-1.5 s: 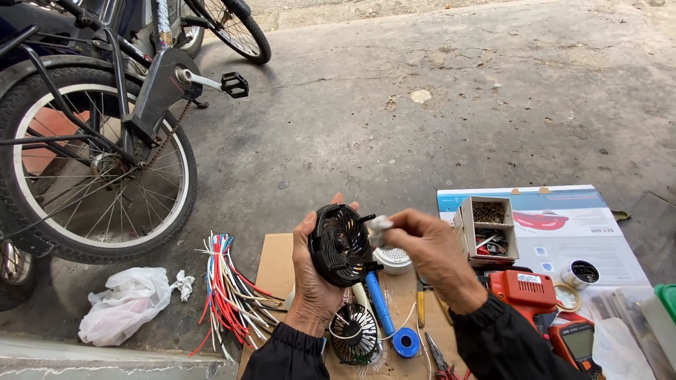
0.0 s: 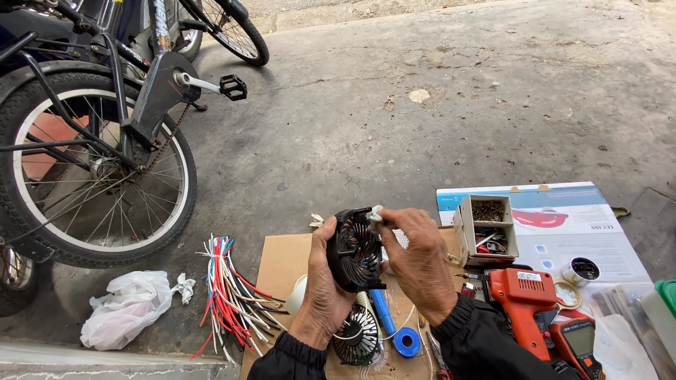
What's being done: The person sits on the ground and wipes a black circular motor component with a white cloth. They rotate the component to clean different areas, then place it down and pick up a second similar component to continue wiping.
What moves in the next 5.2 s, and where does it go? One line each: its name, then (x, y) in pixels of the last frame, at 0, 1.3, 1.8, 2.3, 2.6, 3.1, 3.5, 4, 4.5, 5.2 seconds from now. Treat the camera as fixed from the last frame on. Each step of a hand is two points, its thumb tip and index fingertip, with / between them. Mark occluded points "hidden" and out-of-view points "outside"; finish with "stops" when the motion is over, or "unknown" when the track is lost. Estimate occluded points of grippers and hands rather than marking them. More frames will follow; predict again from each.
black round fan grille: (356, 249) (349, 248) (345, 243) (339, 245) (340, 246) (342, 247) (350, 247) (353, 243) (347, 250) (360, 251)
small crumpled white wad: (376, 215) (384, 222) (360, 240) (405, 227) (382, 245) (358, 249) (360, 249) (350, 243) (344, 241) hidden
left hand: (332, 219)/(357, 219) (319, 220)/(352, 219) (315, 223)/(342, 203) (304, 222)/(342, 205) (305, 222)/(346, 204) (309, 223)/(349, 208) (323, 225)/(350, 204) (326, 223)/(356, 204) (325, 220)/(355, 221) (357, 234)/(355, 199)
right hand: (380, 228)/(378, 215) (395, 227)/(392, 215) (371, 243)/(365, 241) (410, 225)/(406, 233) (388, 242)/(381, 242) (370, 252)/(364, 245) (364, 255)/(364, 253) (361, 253)/(356, 241) (355, 261)/(346, 244) (361, 242)/(364, 254)

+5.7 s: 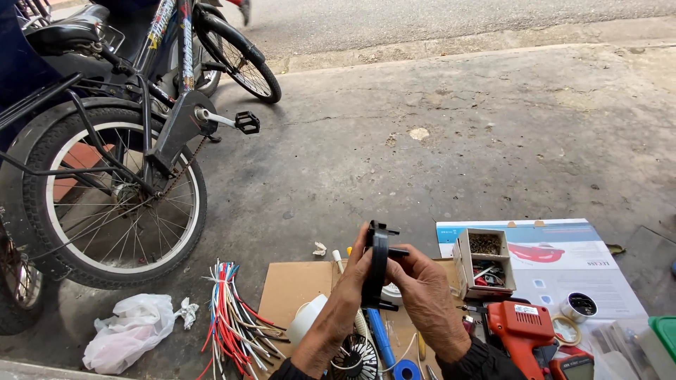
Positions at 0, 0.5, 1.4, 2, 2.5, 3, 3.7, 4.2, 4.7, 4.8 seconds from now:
black round fan grille: (377, 265) (353, 275) (351, 274) (371, 274) (372, 277) (344, 270) (348, 270) (348, 271) (341, 271) (348, 276)
small crumpled white wad: hidden hidden (365, 270) hidden hidden (431, 232) (403, 249) (359, 279) (350, 288) (365, 276)
left hand: (364, 248)/(368, 222) (349, 252)/(356, 239) (333, 236)/(366, 249) (371, 256)/(360, 224) (366, 269)/(373, 233) (310, 246)/(367, 243) (313, 245)/(370, 244) (318, 249)/(357, 249) (311, 251)/(358, 248) (316, 253)/(358, 255)
right hand: (379, 261)/(370, 255) (367, 270)/(367, 265) (372, 274)/(372, 263) (376, 265)/(371, 269) (376, 266)/(376, 277) (435, 237)/(429, 238) (410, 257)/(411, 256) (368, 278)/(369, 276) (364, 292)/(363, 294) (373, 278)/(374, 285)

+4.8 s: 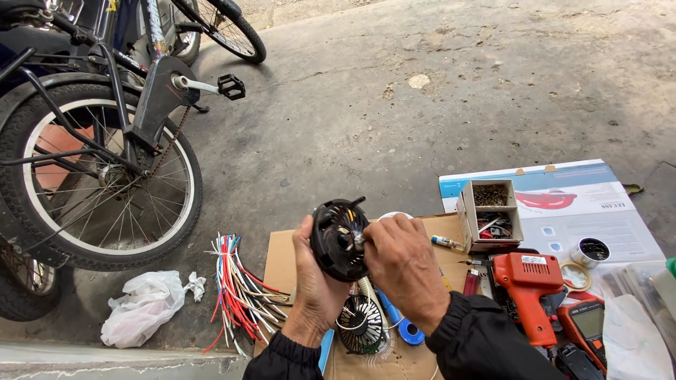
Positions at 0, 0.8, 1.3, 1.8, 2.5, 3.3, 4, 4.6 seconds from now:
black round fan grille: (341, 240) (358, 252) (366, 255) (368, 261) (375, 297) (377, 274) (369, 266) (368, 262)
small crumpled white wad: (359, 239) (385, 216) (395, 215) (408, 210) (389, 252) (380, 241) (374, 235) (355, 245)
left hand: (306, 219)/(350, 217) (325, 222)/(379, 221) (334, 222)/(381, 217) (337, 226)/(398, 230) (359, 247)/(417, 271) (360, 231)/(389, 247) (353, 227)/(381, 240) (347, 225)/(385, 238)
right hand: (368, 240)/(369, 247) (391, 217)/(389, 224) (399, 219)/(394, 224) (412, 211)/(409, 213) (395, 254)/(397, 251) (387, 244)/(383, 244) (377, 240)/(376, 228) (368, 251)/(363, 244)

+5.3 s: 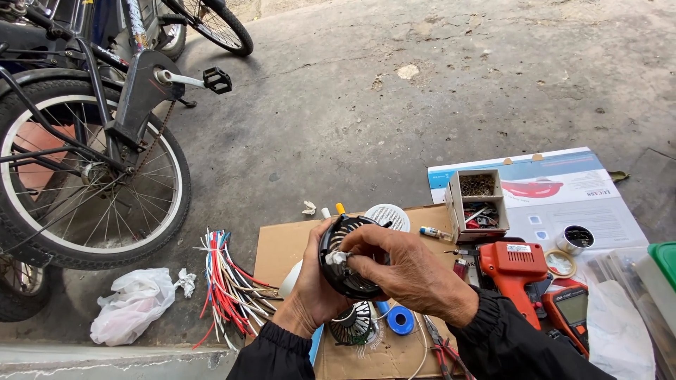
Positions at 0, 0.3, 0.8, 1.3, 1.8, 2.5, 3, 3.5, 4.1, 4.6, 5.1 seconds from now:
black round fan grille: (355, 258) (353, 260) (351, 261) (349, 266) (345, 255) (349, 256) (350, 257) (341, 252) (324, 238) (314, 241) (211, 289)
small crumpled white wad: (336, 259) (329, 275) (344, 245) (332, 247) (345, 244) (330, 248) (338, 252) (347, 281) (343, 258) (339, 253) (371, 197)
left hand: (332, 216)/(370, 234) (337, 219)/(362, 239) (328, 222)/(369, 230) (337, 223)/(368, 238) (321, 219)/(361, 226) (323, 222)/(364, 226) (324, 225)/(352, 229) (313, 224)/(348, 218) (285, 220)/(341, 206) (275, 225)/(330, 211) (169, 290)/(205, 262)
right hand: (358, 260)/(345, 257) (347, 271)/(329, 272) (353, 253)/(352, 253) (342, 251)/(338, 251) (353, 253)/(348, 251) (339, 252)/(336, 251) (348, 257)/(343, 260) (362, 280)/(359, 290) (345, 271)/(346, 266) (344, 260)/(345, 258) (381, 199)/(387, 196)

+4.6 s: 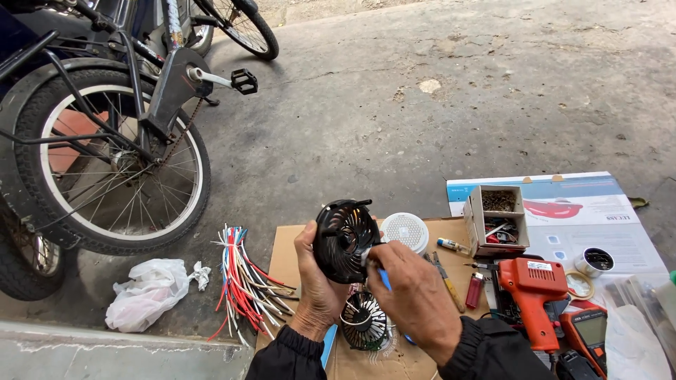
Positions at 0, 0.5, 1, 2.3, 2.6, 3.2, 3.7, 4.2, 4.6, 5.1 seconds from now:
black round fan grille: (345, 241) (239, 281) (252, 282) (310, 278) (334, 279) (442, 312) (448, 306) stops
small crumpled white wad: (365, 255) (405, 203) (322, 186) hidden (239, 223) stops
white wipe sheet: (633, 342) (633, 342) (633, 342) (633, 342) (633, 342) outside outside outside outside (412, 361)
left hand: (308, 222)/(362, 213) (198, 278)/(232, 254) (211, 283)/(250, 261) (264, 256)/(303, 232) (302, 259)/(340, 235) (413, 294)/(434, 294) (426, 356)/(491, 364) (414, 372)/(425, 358) (400, 364)/(414, 355) (406, 360)/(415, 354)
right hand: (372, 262)/(374, 260) (405, 207)/(410, 204) (336, 185)/(337, 178) outside outside outside outside outside outside (652, 340)/(637, 340)

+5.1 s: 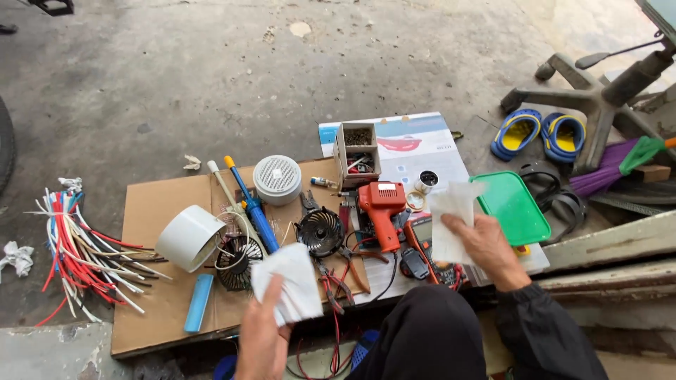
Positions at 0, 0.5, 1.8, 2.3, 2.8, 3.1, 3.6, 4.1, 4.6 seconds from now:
black round fan grille: (320, 231) (320, 231) (320, 231) (329, 229) (329, 227) (339, 220) (319, 316) (286, 339) (249, 340)
white wipe sheet: (287, 283) (367, 251) (370, 302) (391, 263) (395, 257) (416, 247) (338, 287) (297, 289) (294, 293)
torn half of white wipe: (453, 220) (410, 279) (461, 229) stops
left hand: (276, 280)/(287, 274) (354, 247)/(368, 252) (375, 294)/(365, 296) (347, 260)/(320, 216) (343, 251)/(315, 206) (358, 243)/(317, 199) (348, 346)/(301, 267) (315, 369)/(271, 298) (188, 349)/(247, 304)
right hand: (447, 218)/(442, 223) (394, 282)/(419, 295) (371, 294)/(366, 287) (403, 258)/(399, 252) (405, 255)/(405, 244) (424, 245)/(429, 238) (350, 274)/(341, 263) (322, 270)/(317, 268) (323, 280)/(313, 264)

